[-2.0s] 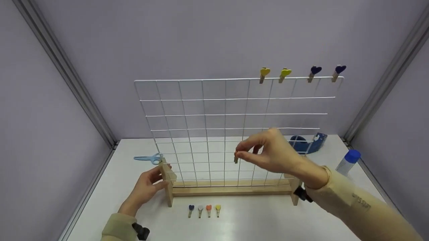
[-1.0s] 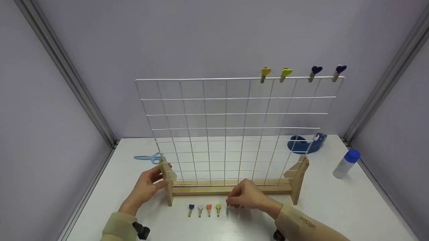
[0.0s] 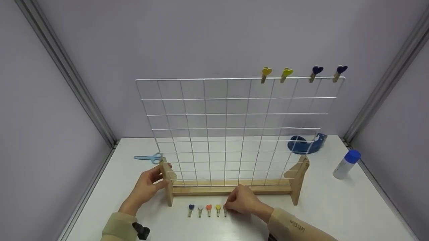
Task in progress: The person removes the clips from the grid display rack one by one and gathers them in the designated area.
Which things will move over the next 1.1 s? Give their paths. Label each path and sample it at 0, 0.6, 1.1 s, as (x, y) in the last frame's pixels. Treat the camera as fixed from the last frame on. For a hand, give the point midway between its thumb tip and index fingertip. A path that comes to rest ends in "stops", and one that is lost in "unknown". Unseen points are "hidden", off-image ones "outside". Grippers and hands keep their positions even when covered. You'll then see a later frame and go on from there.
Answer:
right hand: (225, 206) (229, 196) (238, 171)

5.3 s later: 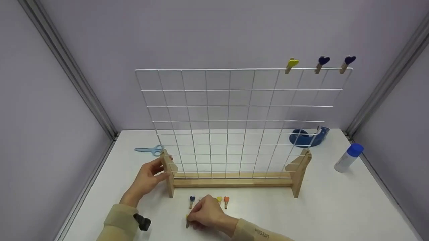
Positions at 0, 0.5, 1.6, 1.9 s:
right hand: (188, 217) (189, 217) (197, 204) (212, 183)

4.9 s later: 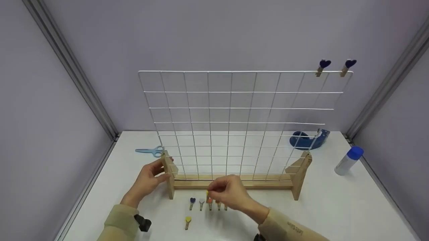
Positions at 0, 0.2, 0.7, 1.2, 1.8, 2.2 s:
lime-yellow heart clip: hidden (201, 210) (197, 221) stops

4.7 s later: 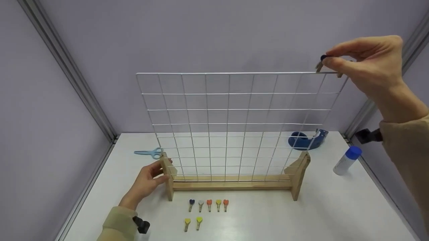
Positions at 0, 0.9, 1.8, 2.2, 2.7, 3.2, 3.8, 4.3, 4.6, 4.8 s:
navy heart clip: (321, 63) (281, 127) (210, 217) (209, 222) stops
right hand: (327, 57) (282, 127) (211, 213) (209, 217) (209, 217) (221, 209) (274, 155) (350, 84) (351, 63) (348, 62)

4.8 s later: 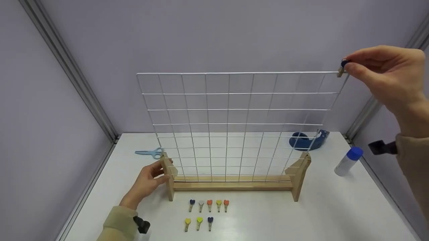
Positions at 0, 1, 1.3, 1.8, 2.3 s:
navy heart clip: (343, 68) (344, 72) (303, 118) (236, 192) (218, 221)
right hand: (348, 62) (350, 68) (306, 114) (238, 186) (219, 214)

